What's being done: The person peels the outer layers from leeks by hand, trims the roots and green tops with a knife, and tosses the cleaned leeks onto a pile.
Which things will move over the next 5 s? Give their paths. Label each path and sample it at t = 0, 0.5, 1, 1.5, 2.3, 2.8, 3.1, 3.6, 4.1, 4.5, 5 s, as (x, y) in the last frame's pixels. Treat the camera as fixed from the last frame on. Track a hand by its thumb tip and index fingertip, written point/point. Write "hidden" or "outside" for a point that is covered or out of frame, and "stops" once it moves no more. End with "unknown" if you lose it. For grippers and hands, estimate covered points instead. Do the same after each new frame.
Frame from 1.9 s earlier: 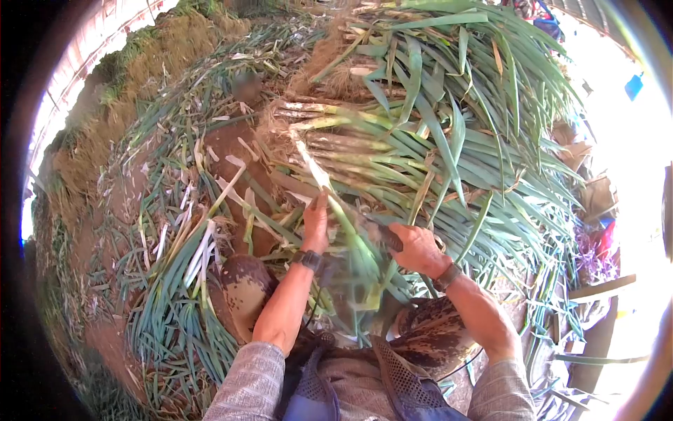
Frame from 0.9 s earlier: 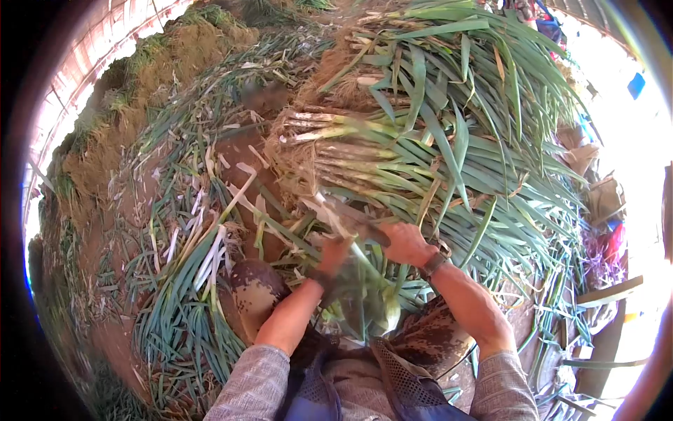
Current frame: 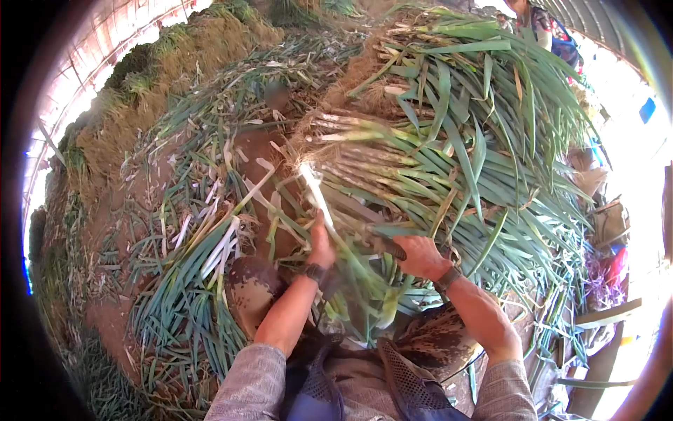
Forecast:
knife with black handle: (366, 235) (355, 212) (346, 217) (341, 219) (442, 182) (467, 206) (468, 195) (456, 205) (463, 202) (454, 206) (443, 227)
leek with bushy roots: (339, 242) (334, 238) (324, 250) (301, 231) hidden hidden hidden hidden hidden hidden hidden
bunch of unpeeled leeks: (400, 147) (400, 147) (400, 147) (400, 147) (400, 147) (400, 147) (404, 147) (403, 157) (402, 153) (399, 153) (375, 172)
left hand: (316, 206)/(330, 209) (321, 213)/(333, 215) (303, 213)/(317, 228) (263, 190)/(281, 200) (230, 162)/(226, 163) (399, 115)/(391, 108) (420, 126)/(412, 125) (407, 155)/(398, 141) (411, 128)/(399, 115) (411, 145)/(398, 138) (399, 205)/(390, 181)
right hand: (398, 254)/(393, 235) (379, 240)/(374, 221) (369, 244)/(365, 225) (372, 241)/(363, 220) (456, 217)/(458, 205) (490, 234)/(488, 220) (488, 227)/(485, 209) (479, 242)/(478, 220) (483, 239)/(480, 216) (472, 243)/(470, 220) (462, 259)/(465, 244)

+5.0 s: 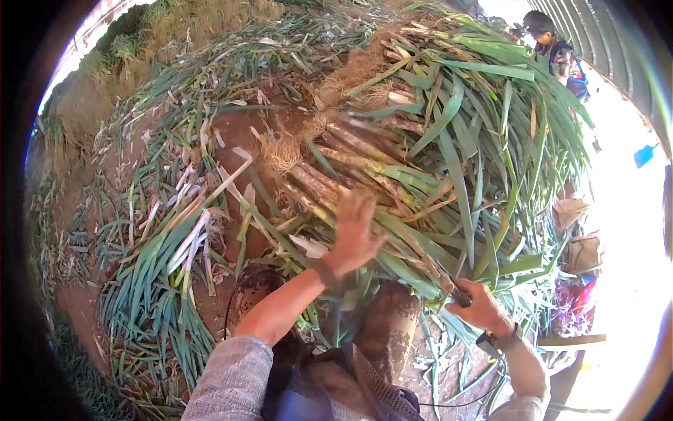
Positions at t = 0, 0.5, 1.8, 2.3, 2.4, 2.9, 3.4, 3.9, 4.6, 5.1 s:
knife with black handle: (433, 267) (406, 257) (422, 314) (396, 274) (393, 267) (409, 281) (402, 293) (401, 281) (380, 254) (378, 247)
bunch of unpeeled leeks: (379, 219) (368, 251) (368, 251) (368, 251) (368, 251) (368, 251) (368, 251) (368, 251) hidden hidden
slender leek: hidden (368, 241) (382, 253) (382, 246) (381, 242) (392, 261) (383, 269) (382, 266) (380, 263) (386, 268)
left hand: (389, 235)/(384, 208) (329, 211)/(323, 208) (364, 226)/(368, 227) (356, 226)/(358, 220) (355, 223)/(355, 214) (380, 263)/(383, 261) (355, 249)/(342, 231) (358, 226)/(364, 227) (361, 246)/(364, 240) (361, 250)/(365, 245)
right hand: (449, 305)/(453, 287) (439, 279)/(437, 261) (446, 342)/(449, 327) (422, 302)/(426, 287) (419, 295)/(425, 278) (433, 313)/(438, 294) (413, 319)/(419, 301) (415, 308)/(421, 286) (411, 279)/(411, 258) (408, 275)/(407, 251)

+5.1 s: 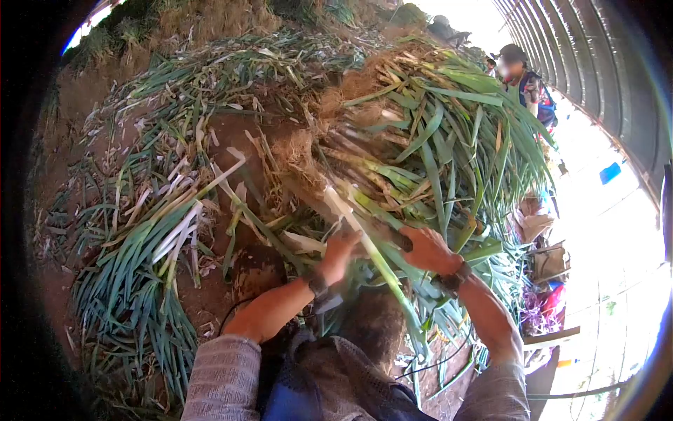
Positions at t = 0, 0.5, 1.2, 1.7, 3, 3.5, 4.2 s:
knife with black handle: (376, 226) (399, 269) (383, 264) (381, 259) (349, 263) (343, 277) (368, 279)
slender leek: (375, 255) (387, 287) (380, 292) (371, 293) (359, 304) (331, 294) (373, 285)
left hand: (360, 230)/(361, 229) (371, 260)/(373, 261) (362, 253)/(366, 259) (351, 253)/(354, 259) (314, 224)/(312, 229) (298, 209)/(300, 215) (347, 229)/(351, 235)
right hand: (402, 248)/(400, 230) (425, 286)/(422, 279) (409, 278)/(405, 260) (407, 274)/(400, 257) (366, 304)/(369, 294) (371, 309)/(370, 299) (382, 306)/(388, 296)

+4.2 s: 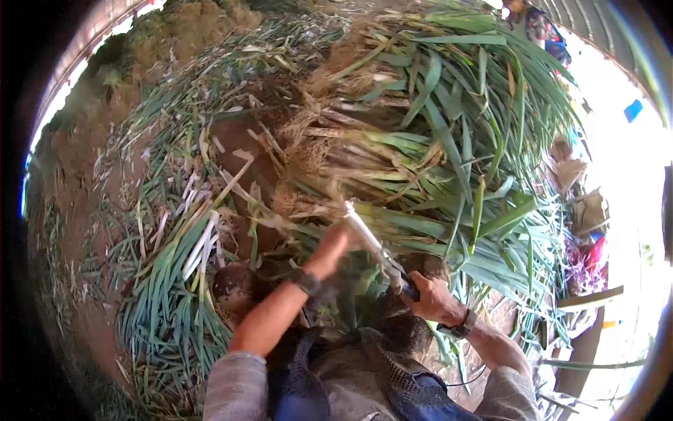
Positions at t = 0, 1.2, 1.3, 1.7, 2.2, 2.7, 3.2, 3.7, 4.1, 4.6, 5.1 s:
knife with black handle: (387, 264) (394, 251) (401, 253) (416, 249) (415, 247) (401, 244) (404, 249) (399, 247) (394, 238) (427, 207) (399, 171)
slender leek: (391, 272) (377, 266) (378, 271) (289, 218) (245, 209) (202, 200) stops
thick leek with broad leaves: hidden hidden hidden hidden (370, 213) (370, 213) (370, 213) (370, 213) (370, 213) (398, 176) (387, 178)
leek with long white stalk: hidden hidden hidden hidden hidden hidden hidden (364, 227) (364, 227) (384, 189) (371, 183)
left hand: (352, 216)/(361, 219) (307, 199)/(334, 200) (333, 223)/(348, 222) (218, 167)/(240, 161) (179, 167)/(189, 158) outside (385, 305)/(393, 305) (335, 229)/(340, 230) (323, 208)/(329, 208) (372, 161)/(357, 160) (370, 165)/(354, 164)
right hand: (405, 292)/(411, 280) (423, 280)/(424, 260) (427, 280)/(432, 261) (439, 270)/(445, 259) (437, 263)/(445, 257) (427, 259)/(426, 241) (424, 266)/(426, 251) (426, 262)/(428, 246) (421, 255)/(423, 241) (447, 231)/(454, 218) (427, 188)/(419, 171)

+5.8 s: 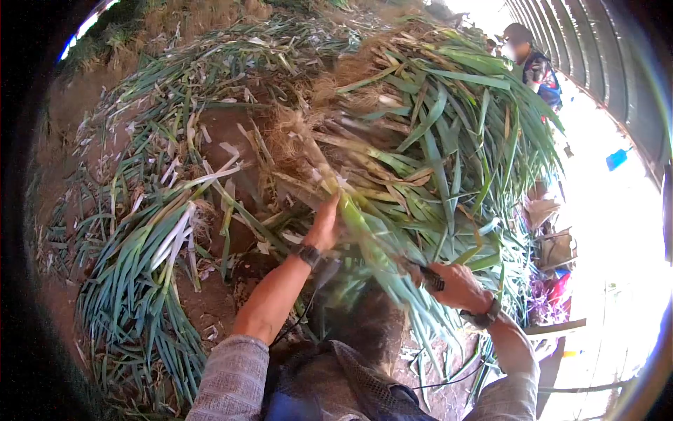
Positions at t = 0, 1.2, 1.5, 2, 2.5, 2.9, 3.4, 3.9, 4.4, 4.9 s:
knife with black handle: (405, 263) (390, 242) (376, 211) (405, 255) (402, 251) (399, 258) (392, 257) (367, 264) (386, 262) (402, 257)
thick leek with broad leaves: (357, 226) (365, 263) (365, 258) (367, 268) (382, 287) (384, 291) (380, 287) (377, 290) (362, 281) (150, 163)
left hand: (339, 186)/(353, 192) (354, 234)/(342, 228) (354, 225)/(343, 220) (358, 203)/(361, 210) (380, 247)/(372, 249) (365, 220)/(364, 222) (323, 184)/(330, 196) (248, 134)/(260, 132) (329, 223)/(335, 229) (86, 89)/(95, 91)
right hand: (430, 282)/(433, 270) (408, 265)/(415, 257) (399, 238)/(404, 227) (420, 280)/(427, 272) (423, 271)/(426, 266) (426, 281)/(428, 273) (401, 283)/(407, 273) (377, 292)/(383, 269) (398, 288)/(403, 272) (422, 283)/(427, 270)

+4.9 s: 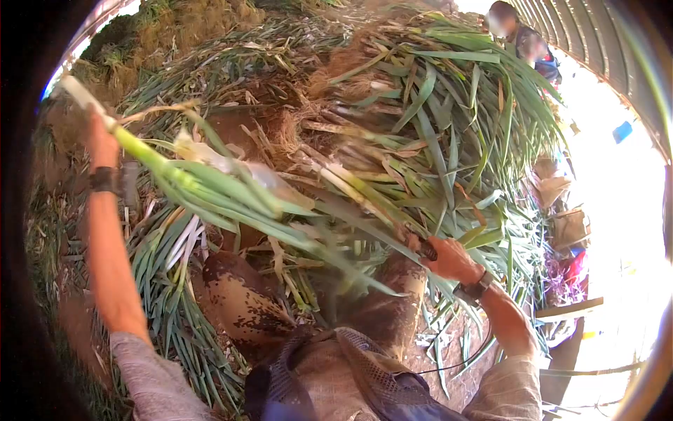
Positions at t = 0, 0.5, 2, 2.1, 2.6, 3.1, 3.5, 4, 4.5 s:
knife with black handle: (403, 234) (363, 185) (392, 208) (405, 225) (421, 230) (427, 228) (401, 262) (389, 253) (393, 265)
thick leek with broad leaves: (158, 164) hidden (152, 227) stops
leek with long white stalk: (373, 207) (373, 207) (358, 191) (361, 192) (375, 202) (371, 210) (357, 230) (354, 233) (359, 240)
left hand: (93, 101)/(101, 102) (143, 154)/(149, 160) (330, 171)/(330, 176) (332, 172)/(332, 176) (369, 200)/(374, 201) (361, 181)/(365, 190) (341, 194)/(356, 207) (337, 195)/(343, 204) (334, 200)/(336, 207)
right hand: (425, 258)/(430, 246) (387, 199)/(392, 189) (420, 221)/(420, 210) (435, 238)/(433, 228) (447, 249)/(447, 240) (451, 258)/(454, 241) (426, 285)/(428, 271) (412, 274)/(418, 259) (413, 285)/(418, 271)

